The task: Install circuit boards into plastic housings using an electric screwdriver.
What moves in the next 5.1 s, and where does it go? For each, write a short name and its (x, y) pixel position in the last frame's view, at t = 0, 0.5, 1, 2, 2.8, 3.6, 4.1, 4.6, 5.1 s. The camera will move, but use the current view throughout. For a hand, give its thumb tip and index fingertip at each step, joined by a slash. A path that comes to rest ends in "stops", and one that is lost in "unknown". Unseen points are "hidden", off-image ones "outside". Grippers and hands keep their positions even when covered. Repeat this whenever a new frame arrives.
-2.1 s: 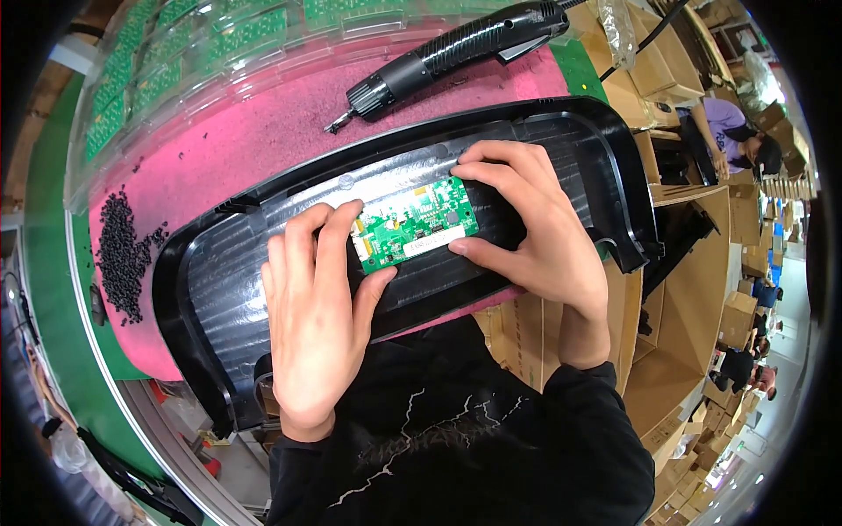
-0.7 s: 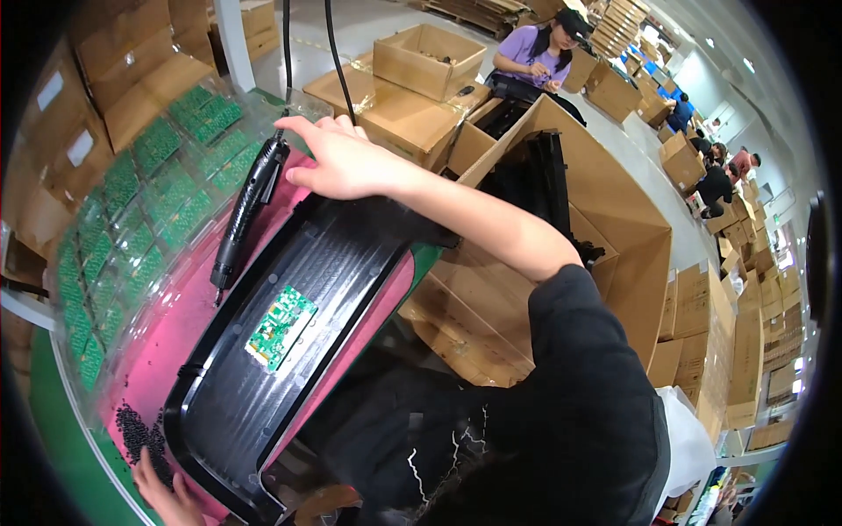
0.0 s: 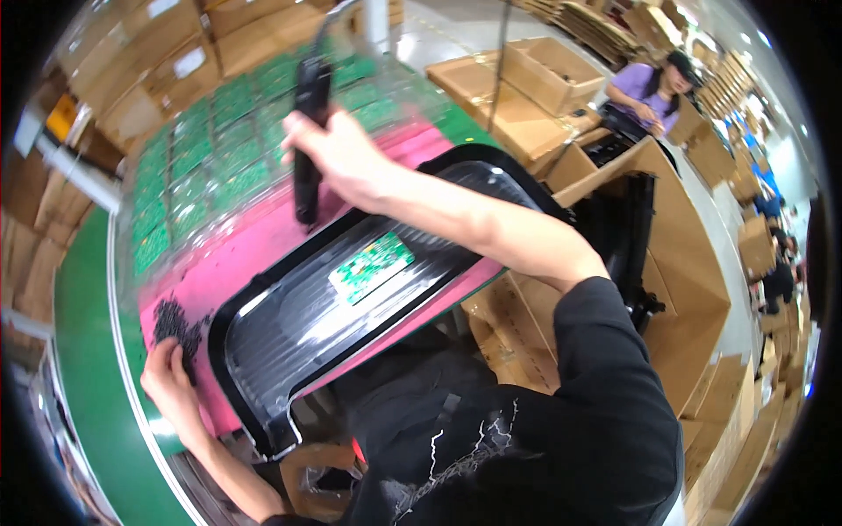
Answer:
black electric screwdriver: (311, 138) (371, 184) (426, 232) (386, 225) (376, 167) (380, 240) (301, 223) (282, 223) (322, 248)
left hand: (174, 350)/(172, 343) (303, 280)/(303, 260) (323, 279)/(329, 244) (315, 273)/(312, 268) (346, 301)/(343, 290) (353, 297)/(342, 285) (323, 273)/(315, 260) (310, 259)/(304, 260) (341, 288)/(329, 278)
right hand: (280, 124)/(287, 131) (478, 69)/(392, 84) (659, 187)/(514, 103) (580, 166)/(432, 137) (462, 117)/(403, 130) (551, 214)/(421, 176) (329, 165)/(320, 176) (274, 181)/(282, 187) (523, 174)/(365, 153)

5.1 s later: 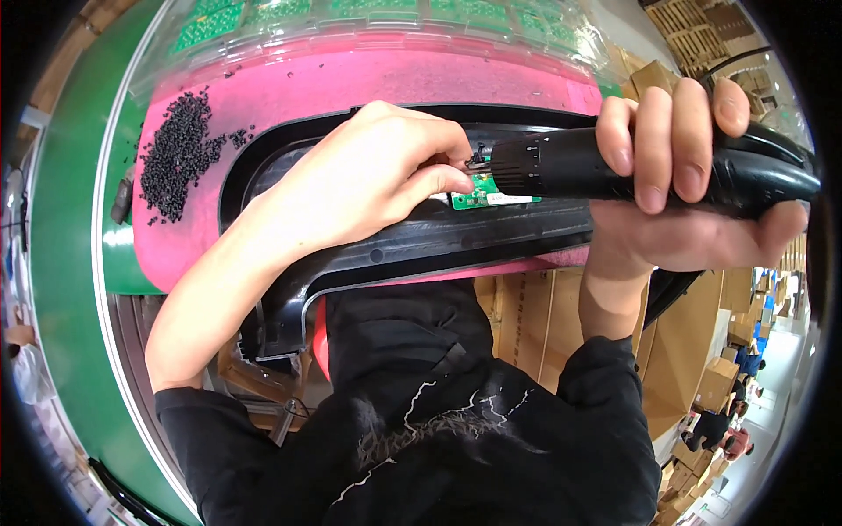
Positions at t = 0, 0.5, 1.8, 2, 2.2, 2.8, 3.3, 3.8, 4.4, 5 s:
black electric screwdriver: (645, 164) (655, 185) (624, 193) (647, 198) (668, 202) (669, 149) (684, 151) (646, 115) (560, 76) (560, 76)
black plastic housing: (434, 210) (434, 210) (434, 210) (434, 210) (434, 210) (434, 210) (452, 197) (439, 205) (454, 223) (67, 354)
green circuit board: (489, 188) (489, 188) (489, 188) (489, 188) (489, 188) (489, 188) (528, 190) (501, 203) (522, 249) hidden
left hand: (457, 185)/(446, 164) (460, 163)/(466, 152) (441, 195)/(434, 176) (457, 193)/(455, 178) (459, 214)/(475, 167) (433, 203)/(453, 163) (247, 157)/(239, 155) (279, 307)/(266, 337) (292, 347)/(360, 300) (109, 434)/(93, 384)
right hand: (794, 271)/(731, 126) (786, 289)/(713, 123) (763, 308)/(688, 144) (786, 309)/(751, 166) (784, 293)/(745, 164) (739, 165)/(657, 107) (705, 163)/(625, 108) (682, 79)/(628, 71) (672, 114)/(653, 84) (710, 253)/(729, 256)

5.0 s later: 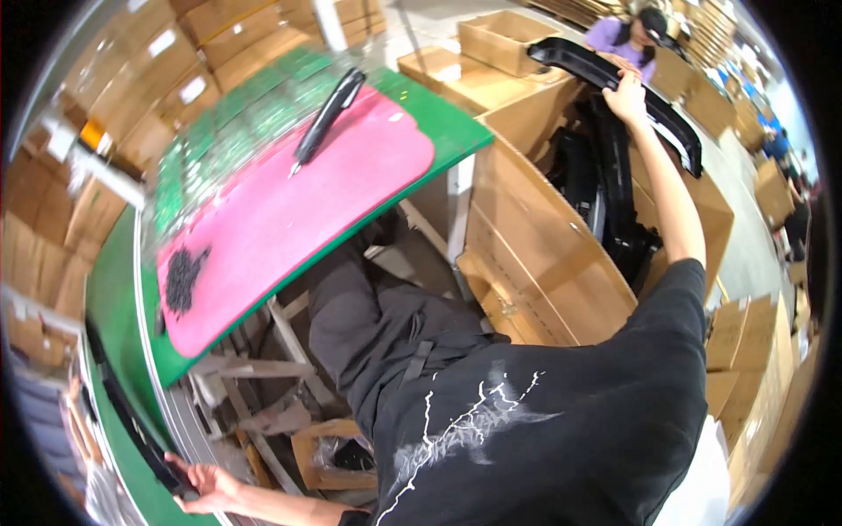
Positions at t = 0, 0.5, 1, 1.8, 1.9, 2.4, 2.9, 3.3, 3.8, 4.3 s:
black plastic housing: (132, 414) (147, 491) stops
black plastic housing: (625, 92) (630, 99) (510, 51) (305, 217) (299, 221) (312, 223) (320, 229) (317, 226) stops
green circuit board: hidden hidden hidden hidden hidden (199, 150) (204, 148) (182, 153) (290, 221) (321, 216)
left hand: (172, 492)/(162, 462) (143, 412)/(146, 400) (216, 282)/(224, 280) (237, 301)/(221, 276) (235, 300)/(220, 278) (225, 304)/(214, 297) (228, 305)/(218, 301) (218, 322)/(200, 305) (291, 250)/(273, 212) (309, 245)/(288, 206)
right hand: (605, 88)/(621, 71) (627, 111)/(631, 106) (577, 89)/(574, 79) (222, 142)/(204, 128) (221, 142)/(202, 127) (207, 134)/(193, 123) (220, 142)/(213, 140) (201, 155)/(195, 158) (293, 220)/(248, 157) (368, 223)/(339, 177)

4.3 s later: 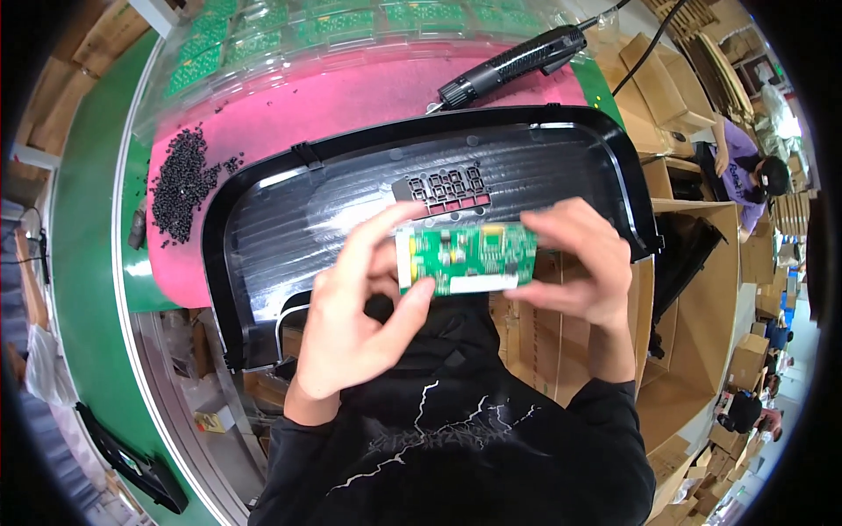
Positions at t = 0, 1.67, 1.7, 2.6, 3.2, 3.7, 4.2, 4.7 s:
black electric screwdriver: (510, 67) (510, 67) (510, 67) (563, 101) (613, 192) (643, 285) (609, 294) (604, 270)
green circuit board: (466, 259) (448, 194) (449, 193) (442, 195) stops
left hand: (423, 283)/(418, 205) (433, 238)/(407, 170) (434, 240)/(409, 172) (436, 240)/(421, 184) (437, 256)/(430, 241) (422, 242)/(416, 232) (432, 254)/(429, 241) (427, 244)/(434, 231)
right hand: (509, 287)/(521, 218) (518, 181)/(521, 106) (523, 156)/(526, 89) (609, 0)/outside (746, 156)/(663, 62) (788, 391)/(790, 267) (749, 425)/(767, 288) (737, 413)/(754, 274)

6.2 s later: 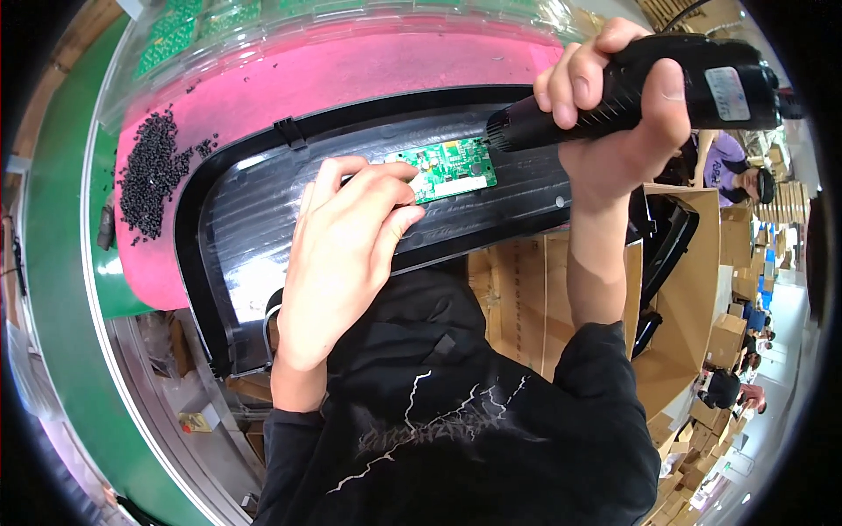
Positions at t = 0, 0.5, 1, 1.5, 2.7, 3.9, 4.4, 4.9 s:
black electric screwdriver: (625, 95) (611, 75) (613, 87) (610, 186) (553, 59) (652, 172) (624, 105) (609, 134)
left hand: (410, 212)/(403, 199) (406, 206)/(396, 202) (405, 206)/(400, 200) (407, 216)/(403, 201) (386, 189)/(380, 195) (375, 180)/(371, 174) (390, 208)/(376, 200) (396, 212)/(385, 203)
right hand: (691, 89)/(604, 39) (619, 29)/(564, 22) (712, 109)/(630, 44) (763, 305)/(713, 138) (542, 14)/(440, 19) (773, 271)/(696, 121) (665, 103)/(580, 65) (763, 158)/(637, 53)

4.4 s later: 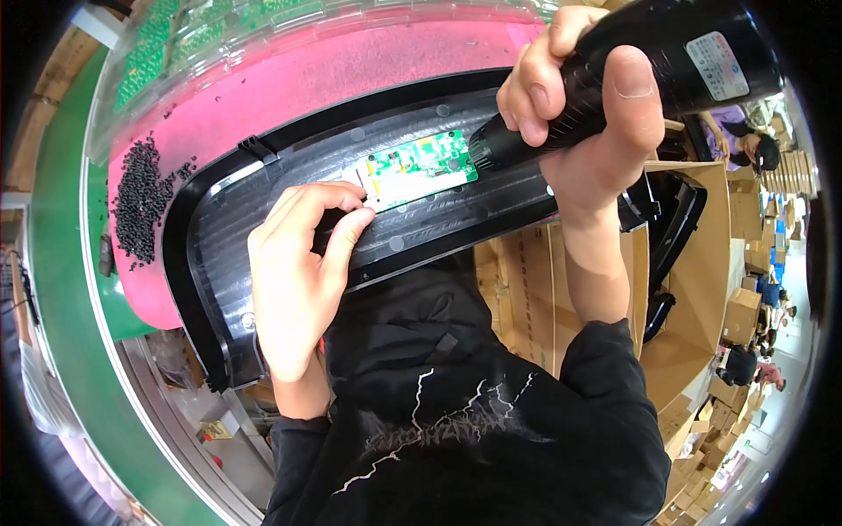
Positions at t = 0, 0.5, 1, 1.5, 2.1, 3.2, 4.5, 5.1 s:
black electric screwdriver: (612, 79) (590, 123) (554, 171) (516, 98) (462, 132) (499, 59) stops
black plastic housing: (392, 191) (392, 191) (392, 191) (392, 191) (392, 191) (175, 64) (81, 409) (81, 409)
green circuit board: (418, 171) (418, 171) (418, 171) (418, 171) (418, 171) (122, 162) (73, 408) (73, 408)
left hand: (365, 214)/(350, 207) (369, 219)/(356, 210) (365, 219)/(358, 199) (345, 200)/(349, 172) (315, 266)/(301, 241) (120, 405)/(108, 394) (167, 319)/(179, 300) (236, 279)/(243, 266)
right hand: (643, 67)/(541, 37) (773, 128)/(586, 5) (794, 343)/(651, 10) (609, 110)/(404, 59) (344, 245)/(375, 96) (721, 155)/(744, 162) (630, 237)/(620, 234) (729, 260)/(739, 254)

